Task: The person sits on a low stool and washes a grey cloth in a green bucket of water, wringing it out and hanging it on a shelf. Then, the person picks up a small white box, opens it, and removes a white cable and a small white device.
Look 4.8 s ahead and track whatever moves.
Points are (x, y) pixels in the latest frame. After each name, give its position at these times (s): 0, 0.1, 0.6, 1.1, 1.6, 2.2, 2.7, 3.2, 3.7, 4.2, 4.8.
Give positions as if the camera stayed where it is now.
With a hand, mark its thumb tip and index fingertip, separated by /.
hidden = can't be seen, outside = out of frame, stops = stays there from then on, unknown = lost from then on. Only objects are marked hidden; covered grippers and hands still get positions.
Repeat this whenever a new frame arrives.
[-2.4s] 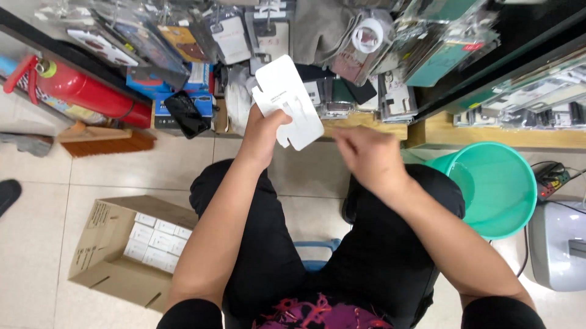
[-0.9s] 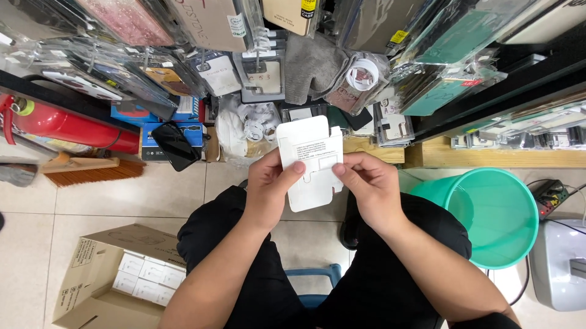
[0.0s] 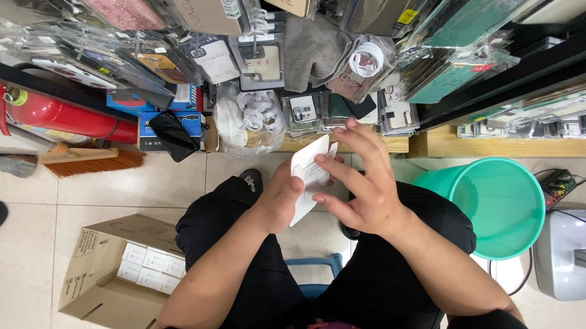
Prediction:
small white cardboard box: (309, 178) (314, 172) (318, 185) (317, 189) (324, 173) (308, 182) (306, 183) (322, 155) (328, 140) (313, 147) (315, 155)
left hand: (303, 176)/(337, 154) (316, 189)/(340, 152) (338, 223)/(336, 149) (336, 219)/(330, 152) (337, 213)/(328, 137) (335, 182)/(296, 151) (328, 178)/(292, 162) (319, 164)/(304, 140) (321, 160)/(301, 127) (307, 162)/(297, 133) (309, 158)/(299, 151)
right hand: (313, 194)/(316, 159) (319, 192)/(322, 163) (335, 199)/(332, 203) (330, 209)/(334, 219) (330, 201)/(337, 188) (322, 198)/(322, 178) (326, 193)/(328, 182) (341, 160)/(335, 154) (340, 152)/(345, 150) (344, 157)/(343, 138) (331, 166)/(336, 164)

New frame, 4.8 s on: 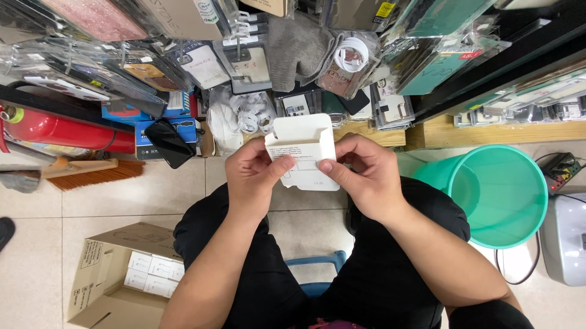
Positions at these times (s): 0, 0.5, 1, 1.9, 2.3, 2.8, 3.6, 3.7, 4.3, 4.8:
small white cardboard box: (302, 154) (300, 152) (313, 161) (310, 164) (313, 171) (298, 153) (302, 133) (314, 144) (310, 172) (308, 156)
left hand: (297, 157)/(287, 151) (292, 158)/(280, 154) (295, 150)/(296, 154) (300, 154)/(290, 176) (289, 147)/(282, 175) (286, 142)/(281, 165) (297, 161)/(289, 159) (301, 166)/(293, 165) (296, 157)/(287, 182) (296, 153)/(283, 173)
right hand: (319, 163)/(323, 161) (323, 163)/(322, 151) (334, 138)/(335, 150) (318, 148)/(315, 158) (327, 149)/(326, 169) (305, 161)/(311, 183) (315, 149)/(318, 167) (320, 149)/(314, 159) (327, 152)/(325, 167) (309, 154)/(319, 181)

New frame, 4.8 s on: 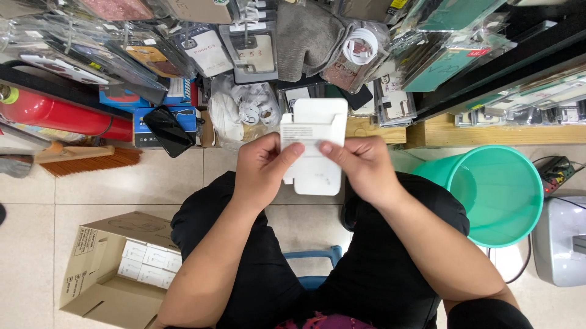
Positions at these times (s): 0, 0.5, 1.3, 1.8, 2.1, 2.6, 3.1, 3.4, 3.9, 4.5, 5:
small white cardboard box: (315, 147) (305, 133) (317, 144) (301, 122) (311, 136) (323, 146) (322, 163) (321, 163) (322, 164) (316, 166) (307, 164)
left hand: (303, 144)/(288, 164) (280, 135)/(281, 150) (295, 147)/(293, 134) (289, 134)/(281, 118) (297, 144)/(266, 105) (315, 165)/(306, 142) (316, 183)/(280, 141) (314, 185)/(285, 146) (312, 187)/(287, 149) (298, 179)/(283, 153) (292, 173)/(282, 146)
right hand: (316, 145)/(325, 172) (319, 145)/(320, 153) (330, 143)/(328, 122) (334, 150)/(335, 115) (347, 136)/(343, 122) (355, 140)/(365, 103) (351, 173)/(361, 149) (348, 174)/(356, 148) (351, 173)/(348, 151) (345, 184)/(342, 168) (342, 174)/(333, 179)

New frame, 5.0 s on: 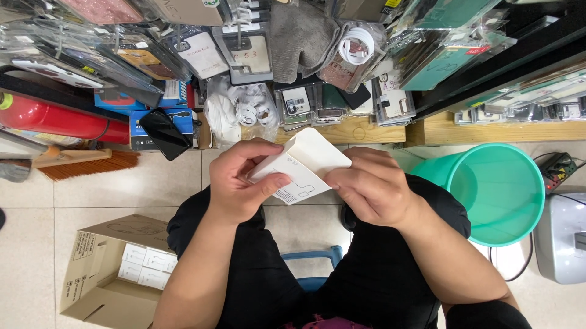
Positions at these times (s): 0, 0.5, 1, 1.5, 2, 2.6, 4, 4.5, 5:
left hand: (287, 177)/(276, 150) (283, 172)/(277, 145) (281, 179)/(271, 150) (285, 173)/(278, 145) (284, 172)/(276, 140) (312, 193)/(314, 150) (329, 193)/(298, 136) (322, 186)/(302, 138) (319, 181)/(299, 136)
right hand: (337, 178)/(328, 183) (324, 180)/(317, 182) (327, 185)/(322, 182) (325, 181)/(313, 181) (323, 177)/(317, 177) (327, 156)/(330, 141) (319, 184)/(324, 178) (317, 183)/(321, 181) (313, 180)/(316, 182)

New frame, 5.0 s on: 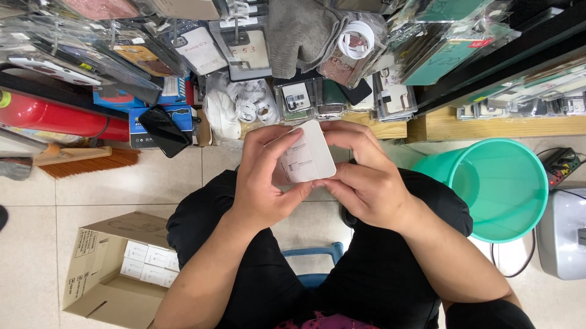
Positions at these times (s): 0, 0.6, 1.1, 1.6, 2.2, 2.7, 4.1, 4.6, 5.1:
small white cardboard box: (305, 154) (303, 150) (304, 150) (301, 149) (302, 148) (322, 172) (306, 190) (306, 195) (309, 183)
left hand: (319, 177)/(297, 131) (317, 169)/(293, 127) (323, 176)/(293, 126) (321, 167)/(292, 127) (323, 175)/(298, 127) (308, 178)/(321, 157) (299, 161)/(298, 158) (296, 163)/(297, 165) (310, 162)/(310, 164)
right hand: (312, 177)/(315, 178) (315, 170)/(316, 171) (318, 174)/(320, 167) (315, 168)/(318, 166) (317, 169)/(317, 166) (328, 155)/(326, 152) (309, 164)/(306, 157) (311, 165)/(307, 161) (317, 158)/(310, 157)

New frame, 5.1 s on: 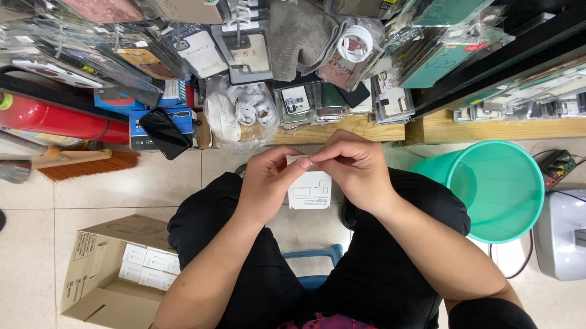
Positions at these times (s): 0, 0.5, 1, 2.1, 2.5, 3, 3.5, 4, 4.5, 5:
small white cardboard box: (309, 183) (309, 184) (311, 177) (310, 183) (302, 175) (302, 173) (302, 175) stops
left hand: (310, 162)/(310, 164) (306, 163)/(307, 162) (318, 175)/(307, 143) (308, 162)/(310, 149) (297, 154)/(301, 152) (296, 157)/(298, 154) (299, 157)/(300, 156) (296, 156)/(300, 153) (294, 155)/(300, 154) (299, 158)/(301, 156)
right hand: (317, 158)/(310, 158) (317, 157)/(309, 156) (324, 150)/(318, 147) (314, 163)/(314, 149) (313, 154)/(312, 159) (310, 158)/(308, 158) stops

